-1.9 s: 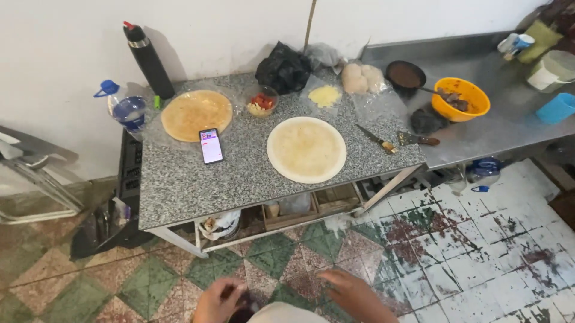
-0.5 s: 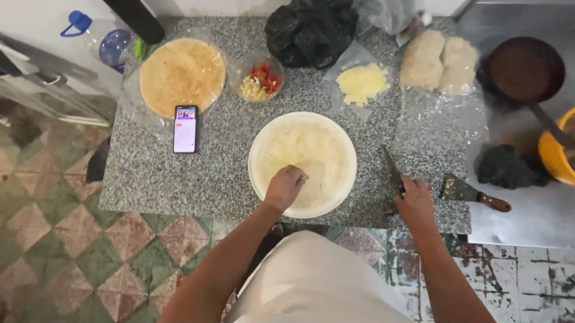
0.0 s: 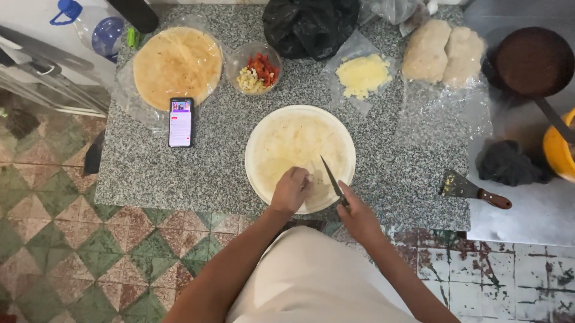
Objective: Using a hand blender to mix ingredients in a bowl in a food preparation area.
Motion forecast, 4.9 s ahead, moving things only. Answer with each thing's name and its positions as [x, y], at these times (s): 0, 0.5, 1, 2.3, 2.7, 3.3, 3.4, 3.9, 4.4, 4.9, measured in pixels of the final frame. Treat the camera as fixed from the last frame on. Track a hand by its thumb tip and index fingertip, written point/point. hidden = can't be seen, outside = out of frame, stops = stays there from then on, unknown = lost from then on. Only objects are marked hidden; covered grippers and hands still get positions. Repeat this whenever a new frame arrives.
kitchen knife: [337, 188] [323, 192] [321, 189] [332, 202] [351, 196] [359, 202] [370, 204] [347, 206] [345, 209] [357, 198]
garlic clove: [309, 179] [310, 179] [312, 179] [314, 182] [307, 185] hidden hidden hidden hidden [328, 187]
garlic peel scraps: hidden hidden hidden hidden hidden [346, 178] [358, 162] stops
left hand: [309, 184]/[307, 177] [309, 181]/[309, 180] [310, 181]/[309, 181] [314, 188]/[313, 182] [305, 189]/[310, 180] [306, 182]/[310, 175] [309, 183]/[312, 177] [309, 185]/[311, 180] [310, 188]/[314, 185] [328, 188]/[333, 177]
right hand: [340, 205]/[340, 181] [331, 212]/[326, 189] [332, 212]/[325, 189] [336, 217]/[329, 193] [350, 215]/[348, 189] [361, 218]/[360, 195] [364, 218]/[364, 193] [351, 226]/[349, 203] [350, 229]/[348, 205] [354, 210]/[351, 208]

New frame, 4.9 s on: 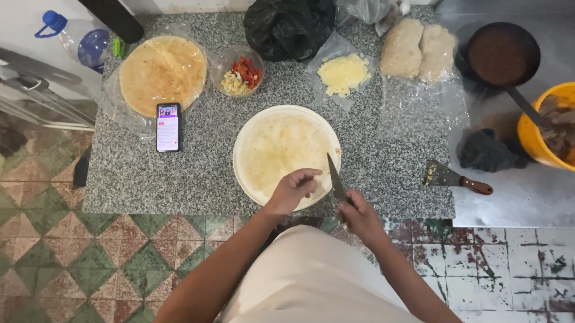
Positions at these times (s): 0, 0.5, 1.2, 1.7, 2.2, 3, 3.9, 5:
kitchen knife: [338, 185] [338, 175] [335, 177] [337, 173] [335, 176] [337, 175] [358, 168] [338, 177]
garlic clove: [315, 182] [327, 184] [327, 186] [327, 184] [327, 186] [327, 185] [314, 186] [326, 189]
left hand: [315, 183]/[320, 172] [320, 186]/[330, 177] [323, 186]/[329, 183] [321, 183]/[329, 180] [323, 186]/[331, 183] [328, 188]/[333, 179] [318, 190]/[320, 180] [321, 189]/[329, 187]
right hand: [341, 203]/[338, 201] [331, 186]/[333, 186] [332, 182]/[329, 190] [330, 182]/[328, 181] [331, 186]/[329, 189] [333, 184]/[332, 195] [353, 180]/[352, 178] [330, 190]/[329, 191]

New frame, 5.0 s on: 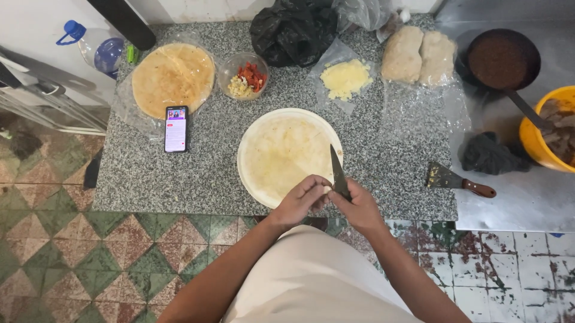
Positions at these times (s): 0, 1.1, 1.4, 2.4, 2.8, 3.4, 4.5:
kitchen knife: [340, 177] [337, 184] [335, 188] [335, 191] [336, 190] [337, 189] [342, 178]
left hand: [322, 189]/[330, 187] [326, 187]/[332, 190] [329, 189]/[331, 197] [327, 187]/[327, 198] [329, 186]/[329, 199] [328, 183]/[329, 195] [330, 188]/[334, 173]
right hand: [331, 189]/[330, 191] [328, 193]/[334, 192] [330, 197]/[339, 200] stops

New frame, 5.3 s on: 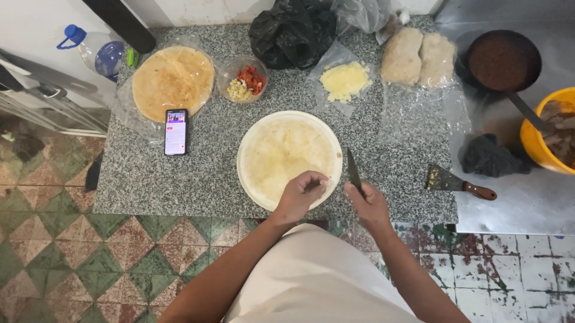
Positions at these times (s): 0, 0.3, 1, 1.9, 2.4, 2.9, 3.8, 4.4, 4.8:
kitchen knife: [355, 177] [361, 170] [338, 184] [337, 184] [336, 183] [350, 179] [360, 224] [369, 213] [381, 239]
garlic clove: [323, 183] [326, 186] [331, 187] [329, 187] [328, 190] [324, 186] [293, 189] hidden hidden
garlic peel scraps: [339, 155] [339, 155] [339, 155] [339, 155] [339, 155] [339, 155] [339, 155] [339, 155] [354, 173]
left hand: [324, 185]/[328, 181] [326, 187]/[329, 180] [332, 191]/[335, 185] [331, 192]/[331, 187] [334, 194]/[332, 188] [328, 189]/[328, 179] [295, 193]/[294, 186] [311, 179]/[323, 160] [335, 183]/[352, 177]
right hand: [348, 187]/[346, 199] [361, 182]/[355, 184] [336, 193]/[342, 193] [334, 190]/[337, 196] [334, 190]/[332, 196] [347, 189]/[344, 192] [379, 238]/[365, 221] [382, 234]/[376, 214] [393, 262]/[386, 242]

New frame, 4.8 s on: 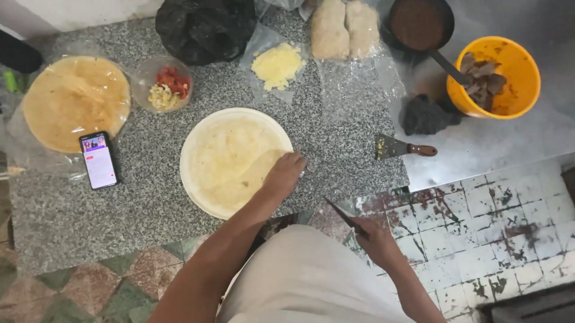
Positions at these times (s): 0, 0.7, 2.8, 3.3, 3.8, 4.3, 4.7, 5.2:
kitchen knife: [344, 217] [333, 188] hidden hidden [325, 216] [313, 201] [321, 195] [291, 205]
left hand: [290, 172]/[305, 163] [301, 173]/[307, 157] outside outside [14, 232]/[19, 217] [190, 207]/[196, 198] [237, 190]/[242, 180] [240, 187]/[243, 188]
right hand: [359, 237]/[349, 219] [341, 207]/[339, 187] unknown

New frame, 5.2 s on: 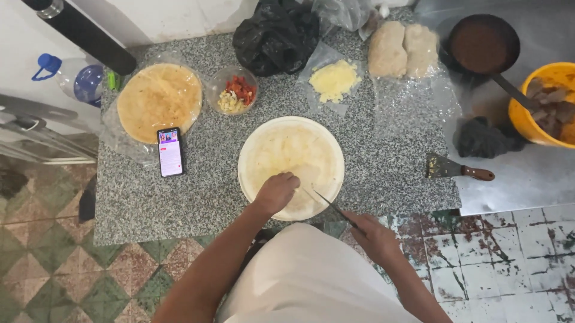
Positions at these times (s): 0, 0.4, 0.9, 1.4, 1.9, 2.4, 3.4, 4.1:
kitchen knife: [338, 210] [326, 209] [325, 211] [321, 206] [321, 205] [320, 205] [319, 206] [327, 213]
garlic clove: [297, 184] [297, 191] [300, 193] [299, 192] [299, 192] [300, 192] [297, 192] [299, 198]
left hand: [288, 189]/[291, 190] [294, 194]/[296, 190] [295, 195]/[294, 191] [296, 193]/[297, 191] [296, 193]/[297, 191] [297, 193]/[297, 192] [296, 195]/[302, 179] [294, 201]/[298, 195]
right hand: [354, 229]/[345, 211] [343, 227]/[333, 211] [344, 229]/[333, 211] [336, 219]/[324, 204] [335, 219]/[324, 204] [335, 220]/[323, 205] [330, 219]/[325, 205] [344, 231]/[337, 216]

